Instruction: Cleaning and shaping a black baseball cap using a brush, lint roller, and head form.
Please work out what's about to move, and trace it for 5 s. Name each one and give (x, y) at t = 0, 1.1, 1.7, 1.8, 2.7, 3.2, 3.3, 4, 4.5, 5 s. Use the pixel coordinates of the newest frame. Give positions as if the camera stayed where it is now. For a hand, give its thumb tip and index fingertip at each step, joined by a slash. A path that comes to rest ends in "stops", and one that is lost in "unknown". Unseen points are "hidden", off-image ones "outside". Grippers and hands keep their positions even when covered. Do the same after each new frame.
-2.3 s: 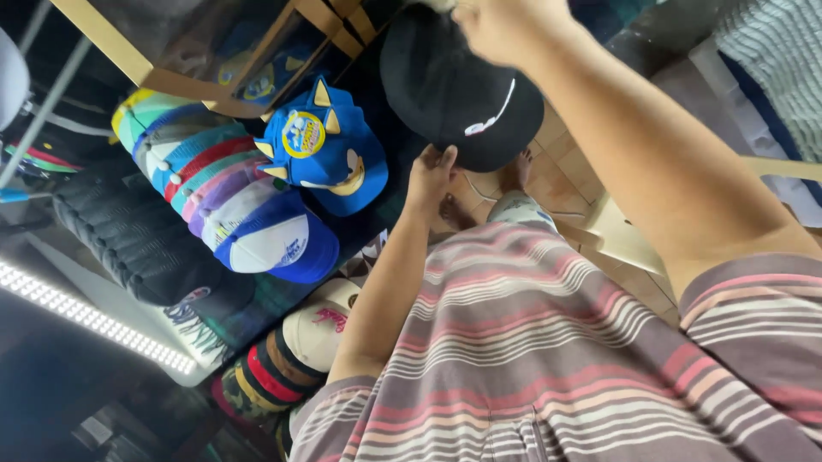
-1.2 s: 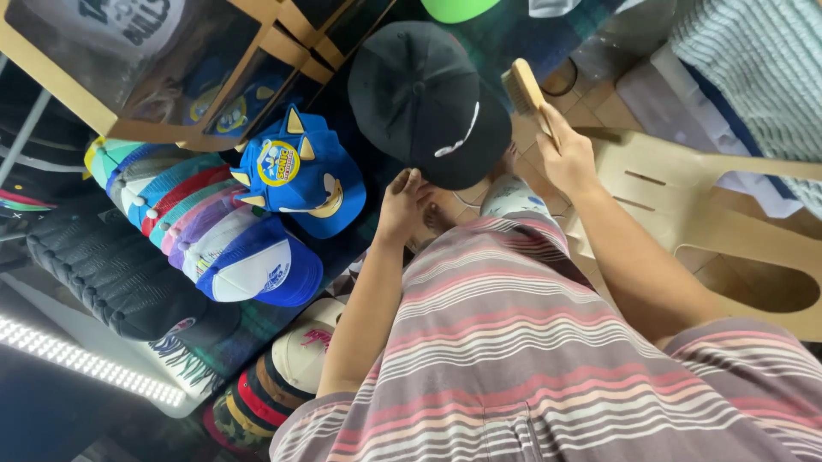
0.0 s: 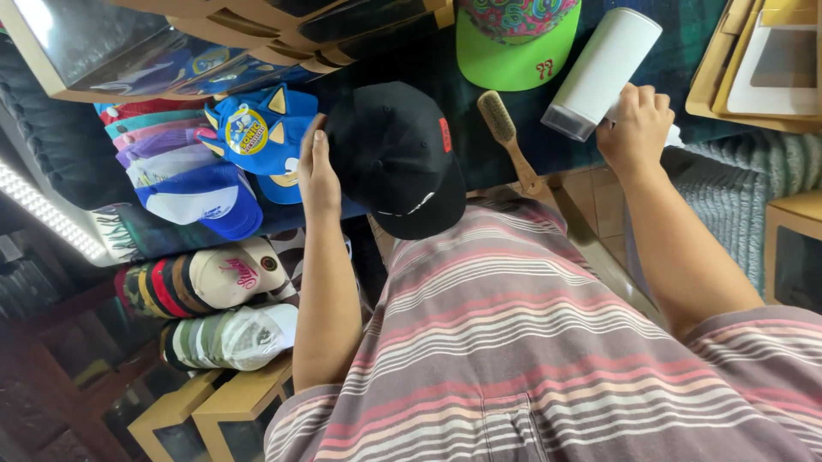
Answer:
black baseball cap: (396, 157) (401, 156) (399, 154) (401, 155) (388, 165) (384, 173) (381, 169) (381, 184) (348, 213) (340, 178)
white handheld steamer: (604, 77) (541, 114) (528, 111) (526, 107) (498, 74) (454, 59) (449, 39) (442, 41) (401, 98) (386, 120)
left hand: (314, 133)/(325, 113) (333, 125)/(330, 105) (336, 124)/(330, 105) (337, 125)/(331, 106) (339, 125)/(332, 106) (319, 144)/(327, 118) (319, 151)/(326, 124) (337, 194)/(343, 162) (302, 216)/(321, 180) (294, 194)/(305, 182)
right hand: (608, 126)/(626, 90) (532, 154)/(538, 149) (519, 151)/(524, 155) (514, 149)/(521, 154) (494, 141)/(488, 129) (415, 139)/(430, 113) (400, 138)/(422, 108) (317, 152)/(339, 106) (306, 184)/(311, 143) (358, 204)/(349, 183)

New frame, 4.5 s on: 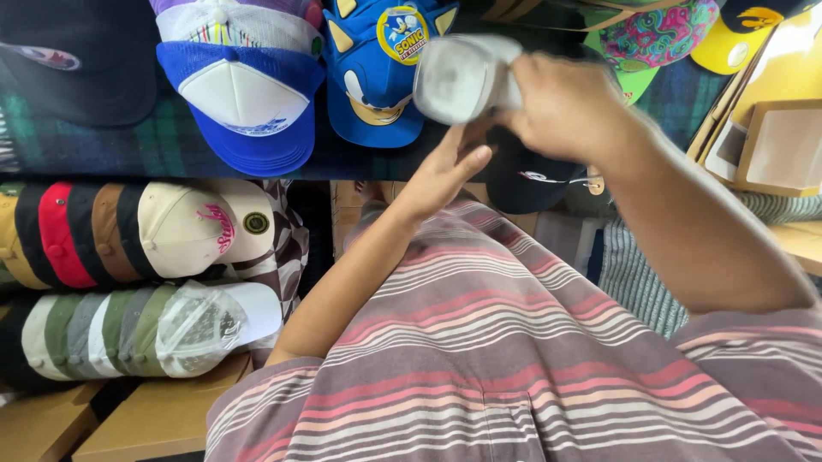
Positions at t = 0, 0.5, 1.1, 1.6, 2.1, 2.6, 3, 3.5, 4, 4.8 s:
black baseball cap: (533, 164) (553, 124) (550, 129) (558, 121) (554, 131) (562, 123) (567, 116) (573, 129) (562, 130) (553, 138)
white handheld steamer: (467, 80) (456, 92) (492, 81) (520, 46) (643, 44) (628, 49) (579, 87) (511, 130) (460, 132) (454, 127)
left hand: (487, 154)/(485, 124) (486, 126)/(472, 120) (498, 123)/(492, 116) (542, 89)/(518, 97) (652, 94)/(611, 80) (644, 95)/(595, 85) (600, 125)/(558, 130) (540, 158)/(512, 161) (489, 162)/(467, 162) (477, 163)/(458, 157)
right hand: (494, 120)/(519, 77) (568, 154)/(567, 130) (576, 73)/(577, 40) (582, 132)/(614, 68) (564, 156)/(606, 72) (572, 151)/(608, 70) (577, 146)/(616, 61) (563, 126)/(554, 72) (551, 126)/(549, 57) (555, 138)/(563, 74)

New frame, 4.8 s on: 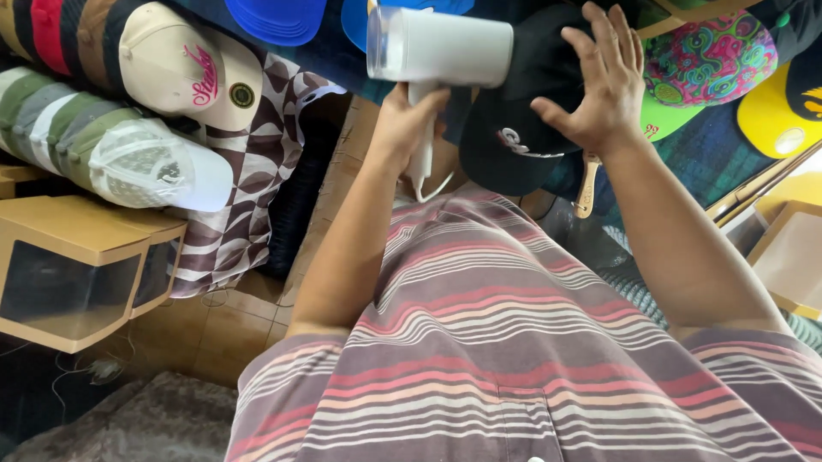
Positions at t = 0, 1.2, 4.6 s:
black baseball cap: (533, 105) (548, 115) (564, 113)
white handheld steamer: (438, 50) (428, 108) (479, 183)
left hand: (446, 97)/(435, 91) (446, 136)/(444, 141) (511, 207)/(495, 223)
right hand: (532, 100)/(564, 33) (540, 90)/(567, 29) (544, 47)/(536, 18)

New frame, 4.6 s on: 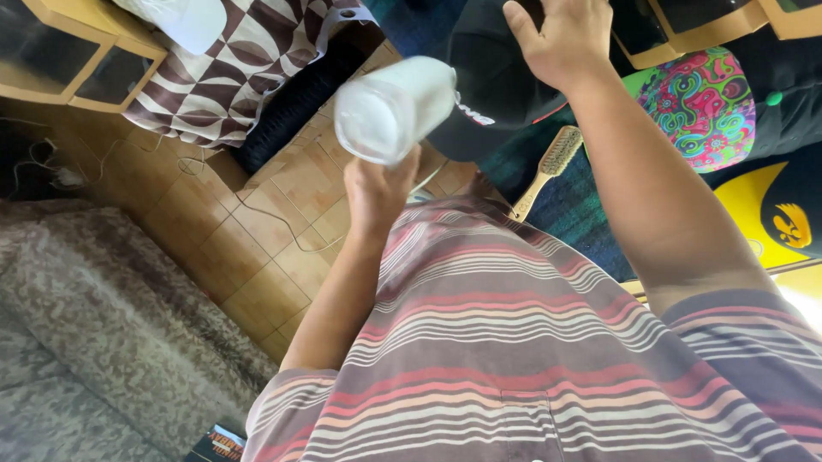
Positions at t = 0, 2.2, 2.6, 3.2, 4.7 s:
black baseball cap: (498, 74) hidden (511, 70) (511, 70) (514, 61)
white handheld steamer: (396, 109) (477, 179) (458, 169) (552, 132) (581, 179)
left hand: (417, 151)/(394, 159) (453, 196)/(450, 156) (436, 191)/(429, 153) (506, 183)/(515, 126) (430, 85)/(438, 42)

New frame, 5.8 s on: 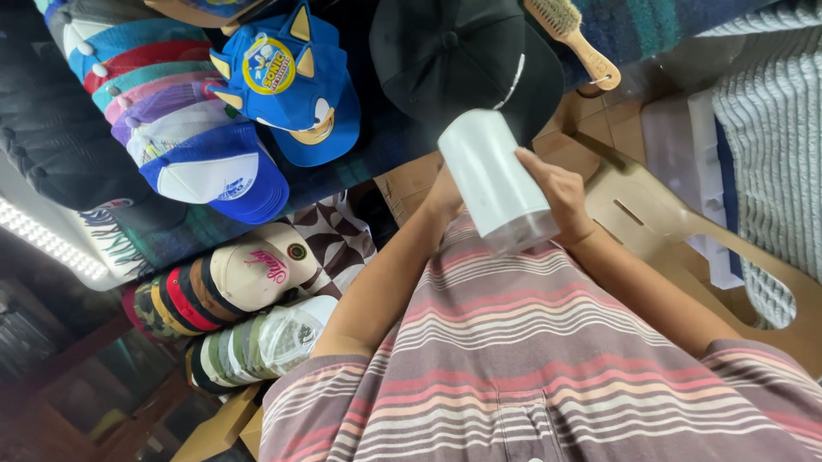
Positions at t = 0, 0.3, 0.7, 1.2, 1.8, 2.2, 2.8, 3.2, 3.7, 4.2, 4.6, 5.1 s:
black baseball cap: (462, 62) (456, 68) (459, 63) (454, 63) (439, 63) (434, 64) (416, 59) (404, 74) (437, 74) (445, 68) (439, 33) (449, 18)
white handheld steamer: (496, 180) (599, 102) (522, 178) (597, 96) outside outside outside outside outside outside (524, 82) (445, 104)
left hand: (496, 158)/(498, 153) (486, 156)/(488, 152) (482, 158)/(484, 153) (465, 158)/(467, 155) (376, 125)/(375, 126) (414, 142)/(410, 142) (354, 111)/(336, 103) (362, 135)/(344, 131) (471, 151)/(468, 155) (438, 132)/(436, 141) (448, 131)/(439, 150) (494, 123)/(491, 151)
right hand: (528, 180)/(523, 146) (550, 146)/(559, 112) (527, 171)/(538, 158) (562, 121)/(569, 134) (589, 38)/(604, 58) (610, 18)/(616, 17) outside (586, 15)/outside (604, 16)/outside (626, 45)/outside (563, 120)/(541, 21) (467, 164)/(489, 65)

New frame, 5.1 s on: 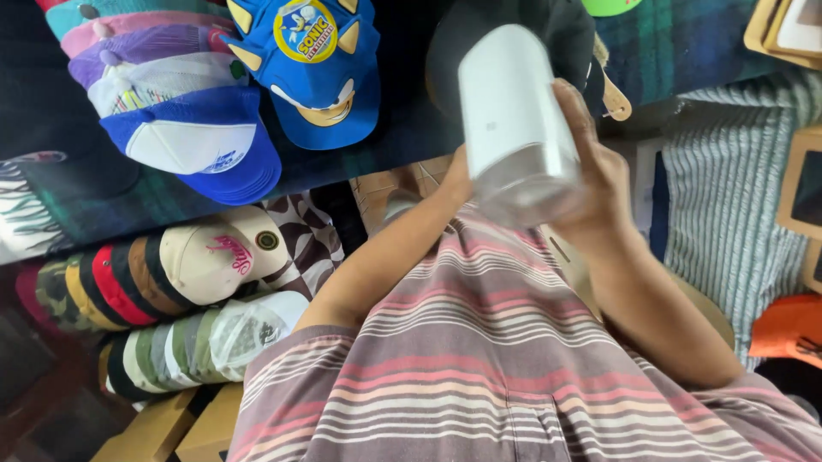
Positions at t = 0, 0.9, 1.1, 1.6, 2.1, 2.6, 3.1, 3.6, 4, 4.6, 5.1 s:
black baseball cap: (507, 38) (511, 75) (511, 78) (504, 75) (495, 71) (494, 72) (498, 71) (496, 71) (496, 73) (497, 72) (473, 82)
white handheld steamer: (516, 126) (436, 174) (493, 197) (570, 198) (608, 172) (574, 179) (612, 152) (582, 171) (526, 202) (579, 177) (623, 59)
left hand: (523, 147)/(512, 172) (458, 172)/(453, 142) (486, 170)/(479, 156) (503, 155)/(498, 161) (488, 152)/(482, 165) (481, 155)/(476, 164) (482, 152)/(475, 163) (478, 152)/(471, 161) (473, 149)/(470, 161) (481, 150)/(479, 164) (496, 162)/(490, 167)
right hand: (525, 188)/(575, 99) (462, 222)/(459, 149) (494, 241)/(521, 172) (551, 200)/(547, 214) (567, 189)/(565, 203) (533, 198)/(534, 211) (565, 163)/(562, 184) (560, 170)/(561, 183) (511, 224)/(545, 184) (551, 201)/(571, 182) (611, 94)/(625, 94)

